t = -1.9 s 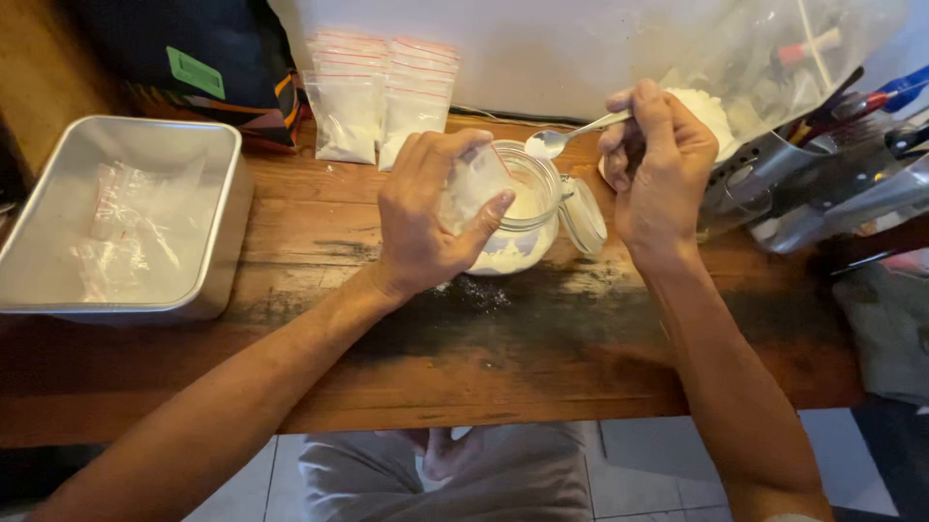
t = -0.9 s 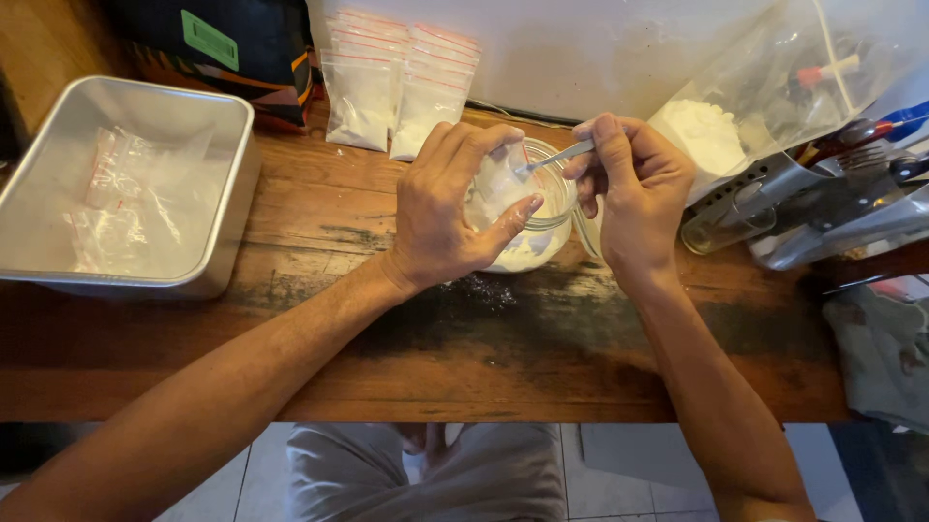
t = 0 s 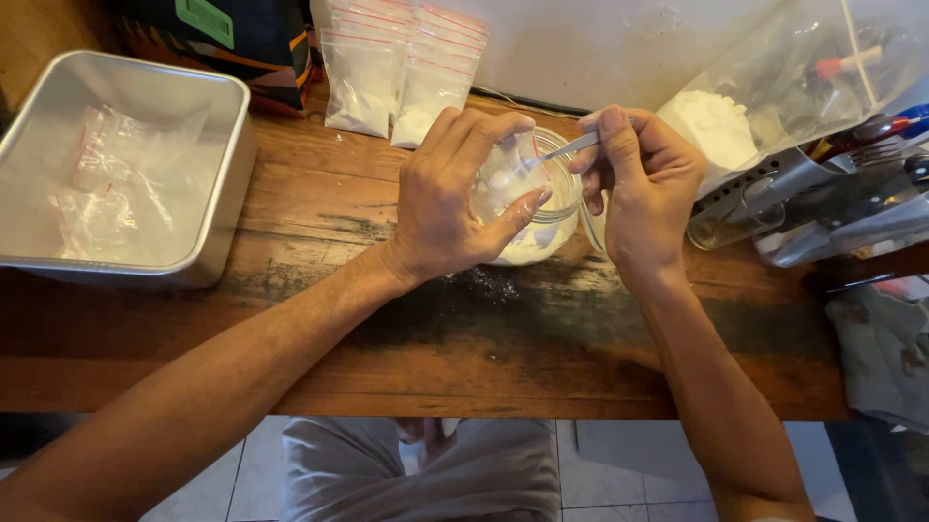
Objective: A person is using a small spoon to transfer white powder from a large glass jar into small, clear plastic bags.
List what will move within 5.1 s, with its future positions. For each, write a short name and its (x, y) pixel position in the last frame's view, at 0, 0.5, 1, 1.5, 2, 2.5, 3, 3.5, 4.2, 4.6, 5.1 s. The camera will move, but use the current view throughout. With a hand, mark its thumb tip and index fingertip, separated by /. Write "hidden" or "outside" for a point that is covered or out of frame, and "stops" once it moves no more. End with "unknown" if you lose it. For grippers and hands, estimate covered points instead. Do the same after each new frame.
small metal spoon: (569, 146) (566, 146) (570, 143) (537, 176) (569, 168) (611, 132) (564, 150) stops
small clear zip bag: (508, 175) (507, 175) (507, 175) (452, 126) (489, 161) (503, 176) stops
left hand: (546, 190)/(528, 128) (545, 190)/(528, 130) (545, 188)/(528, 130) (486, 116)/(470, 90) (530, 166)/(508, 115) (544, 187)/(522, 131) stops
right hand: (611, 112)/(584, 131) (609, 115)/(582, 130) (614, 114)/(588, 124) (545, 154)/(537, 177) (600, 119)/(578, 142) (682, 91)/(649, 117) (610, 112)/(587, 132) stops

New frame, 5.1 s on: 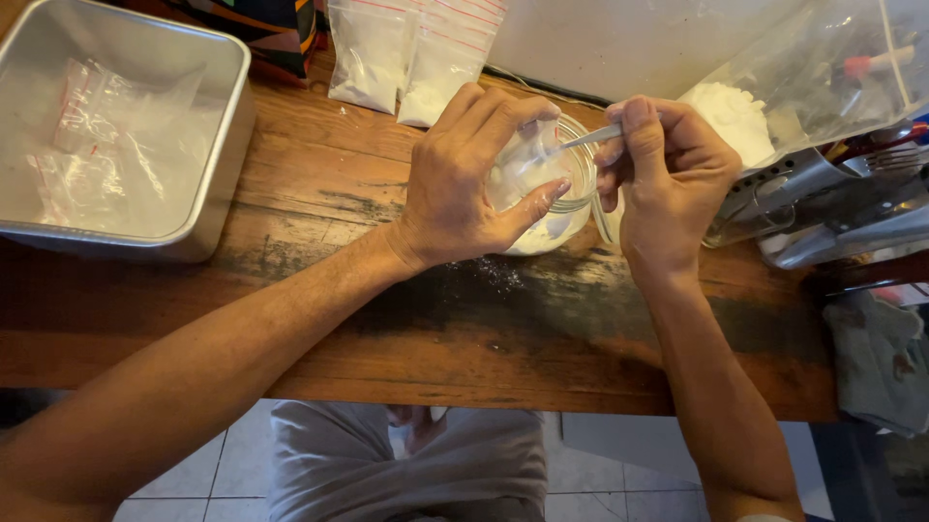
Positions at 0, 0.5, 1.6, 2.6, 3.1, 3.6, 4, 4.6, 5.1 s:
small metal spoon: (589, 139) (589, 139) (532, 176) (646, 113) (593, 135) stops
small clear zip bag: (525, 162) (526, 162) (470, 105) (523, 155) stops
left hand: (568, 181)/(552, 117) (565, 181)/(552, 117) (513, 97)/(489, 64) (568, 176)/(548, 113) (565, 176)/(545, 114) stops
right hand: (639, 101)/(612, 119) (637, 102)/(611, 120) (532, 160)/(534, 166) (735, 78)/(691, 102) (649, 101)/(622, 114) (640, 102)/(614, 117) stops

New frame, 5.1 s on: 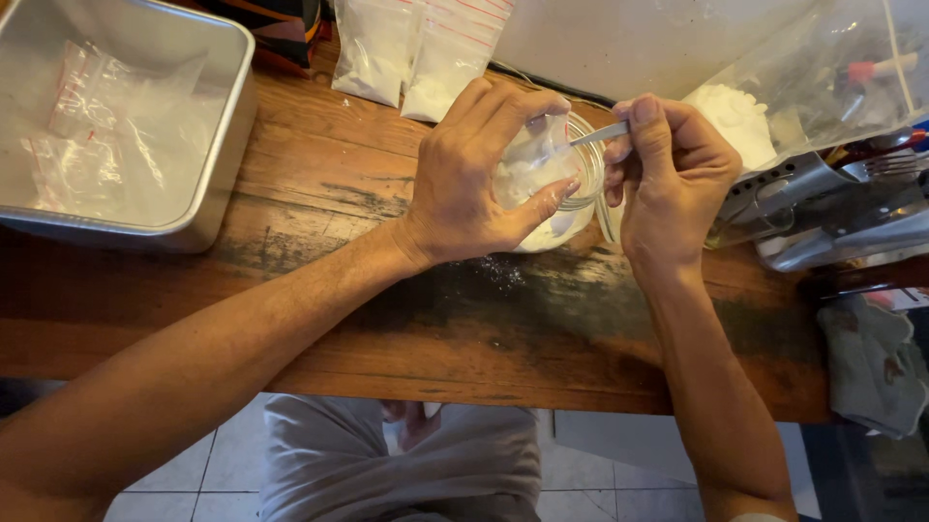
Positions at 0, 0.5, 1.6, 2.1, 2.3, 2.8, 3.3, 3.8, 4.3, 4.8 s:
small metal spoon: (598, 135) (598, 136) (602, 135) (605, 130) (600, 129) (610, 129) (621, 128) (612, 127) (612, 138) (612, 148)
small clear zip bag: (533, 157) (533, 158) (533, 156) (536, 155) (544, 156) (546, 144) (532, 141) (529, 127) (539, 143) (555, 144)
left hand: (573, 180)/(563, 110) (575, 182)/(565, 112) (574, 175)/(567, 104) (581, 175)/(571, 106) (586, 177)/(578, 109) (583, 159)/(582, 83) (571, 156)/(571, 79) (553, 135)/(553, 65) (564, 156)/(561, 86) (582, 169)/(578, 83)
right hand: (646, 102)/(621, 114) (649, 102)/(623, 115) (660, 111)/(634, 114) (673, 98)/(641, 104) (637, 99)/(615, 108) (598, 124)/(591, 117) (692, 116)/(663, 104) (662, 92)/(639, 95) (572, 147)/(573, 157) (652, 100)/(622, 117)

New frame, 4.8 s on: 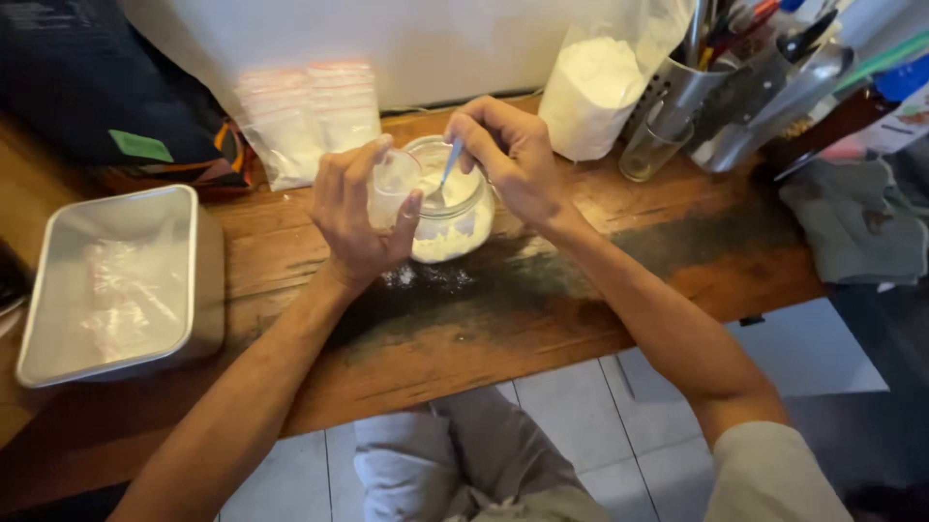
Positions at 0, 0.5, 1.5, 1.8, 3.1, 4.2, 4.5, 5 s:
small metal spoon: (450, 164) (455, 135) (407, 121) (417, 135) (410, 145) (409, 145) (426, 116) (445, 115)
small clear zip bag: (392, 187) (374, 184) (376, 191) (377, 188) (374, 190) (374, 191) (353, 182) (344, 177)
left hand: (419, 196)/(388, 138) (403, 192)/(366, 136) (403, 186)/(373, 145) (411, 187)/(377, 138) (407, 188)/(367, 140) (402, 187)/(368, 145) (375, 170)/(349, 136) (366, 169)/(337, 135)
right hand: (458, 117)/(445, 139) (477, 91)/(460, 105) (413, 65)/(409, 94) (433, 84)/(419, 104) (428, 98)/(419, 117) (424, 104)/(416, 123) (463, 73)/(451, 91) (393, 187)/(411, 201)

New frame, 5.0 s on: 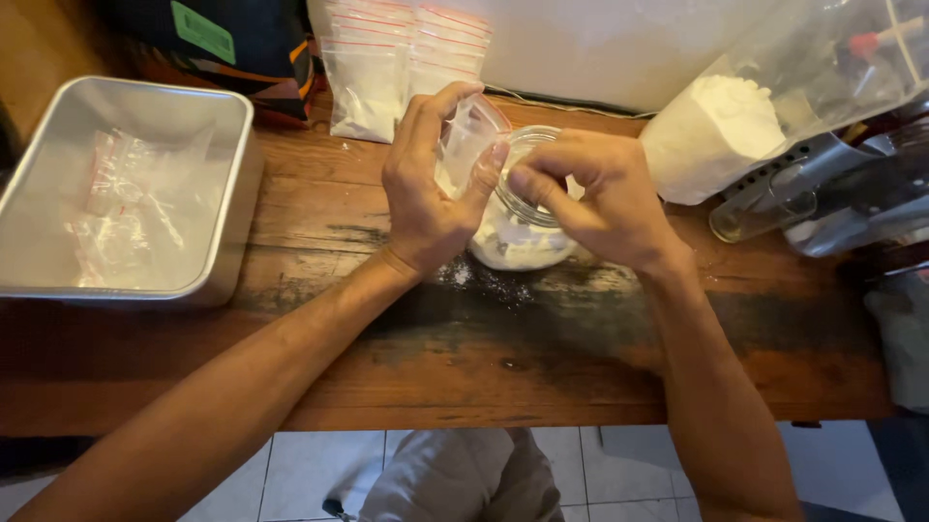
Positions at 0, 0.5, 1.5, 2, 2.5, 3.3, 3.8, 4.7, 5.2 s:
small metal spoon: (611, 108) (622, 113) (552, 131) (555, 129) (553, 129) (573, 138) (574, 150) (559, 133) (560, 130)
small clear zip bag: (467, 144) (492, 159) (498, 168) (498, 168) (498, 170) (424, 125) (493, 163) (497, 170) (498, 170)
left hand: (498, 142)/(478, 91) (528, 167)/(506, 108) (534, 176)/(514, 115) (535, 175)/(516, 115) (534, 177)/(516, 115) (445, 106)/(435, 84) (525, 166)/(508, 112) (535, 178)/(516, 118) (535, 178)/(516, 118)
right hand: (513, 173)/(526, 196) (682, 58)/(656, 86) (596, 87)/(574, 107) (598, 86)/(577, 108) (597, 90)/(577, 104) (624, 85)/(601, 112) (607, 86)/(589, 120) (609, 85)/(587, 103) (613, 85)/(591, 103)

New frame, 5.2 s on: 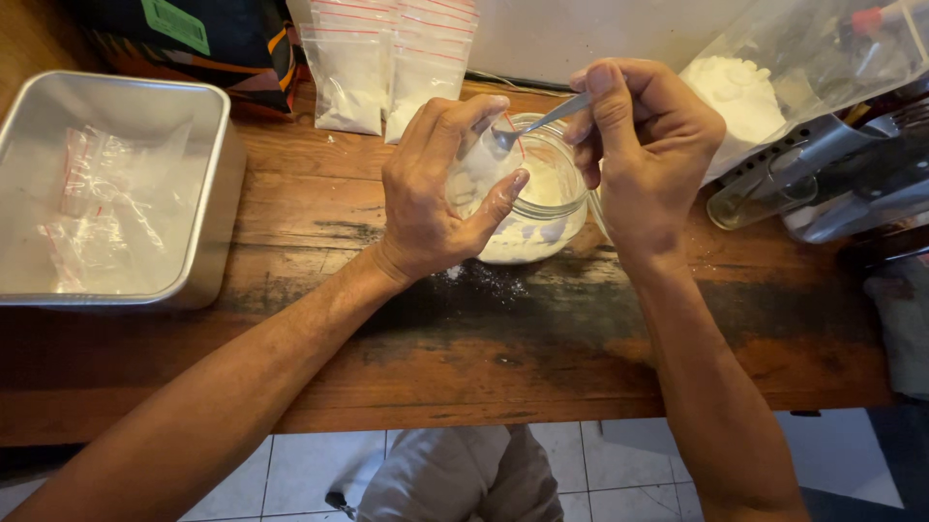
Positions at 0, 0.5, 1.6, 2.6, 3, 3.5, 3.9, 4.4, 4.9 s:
small metal spoon: (549, 117) (548, 118) (537, 150) (549, 149) (594, 97) (551, 120) (541, 127) stops
small clear zip bag: (483, 161) (484, 162) (466, 149) (473, 151) (477, 154) (481, 156) stops
left hand: (522, 168)/(501, 105) (522, 169)/(501, 106) (500, 149)/(481, 92) (506, 160)/(488, 94) (499, 188)/(496, 96) (510, 175)/(500, 97) (512, 175)/(500, 100) stops
right hand: (603, 68)/(581, 88) (599, 69)/(579, 88) (544, 107)/(550, 126) (566, 86)/(558, 122) (659, 39)/(629, 71) (608, 63)/(585, 95) (587, 73)/(567, 102) (589, 71)/(567, 99) (592, 68)/(571, 99)

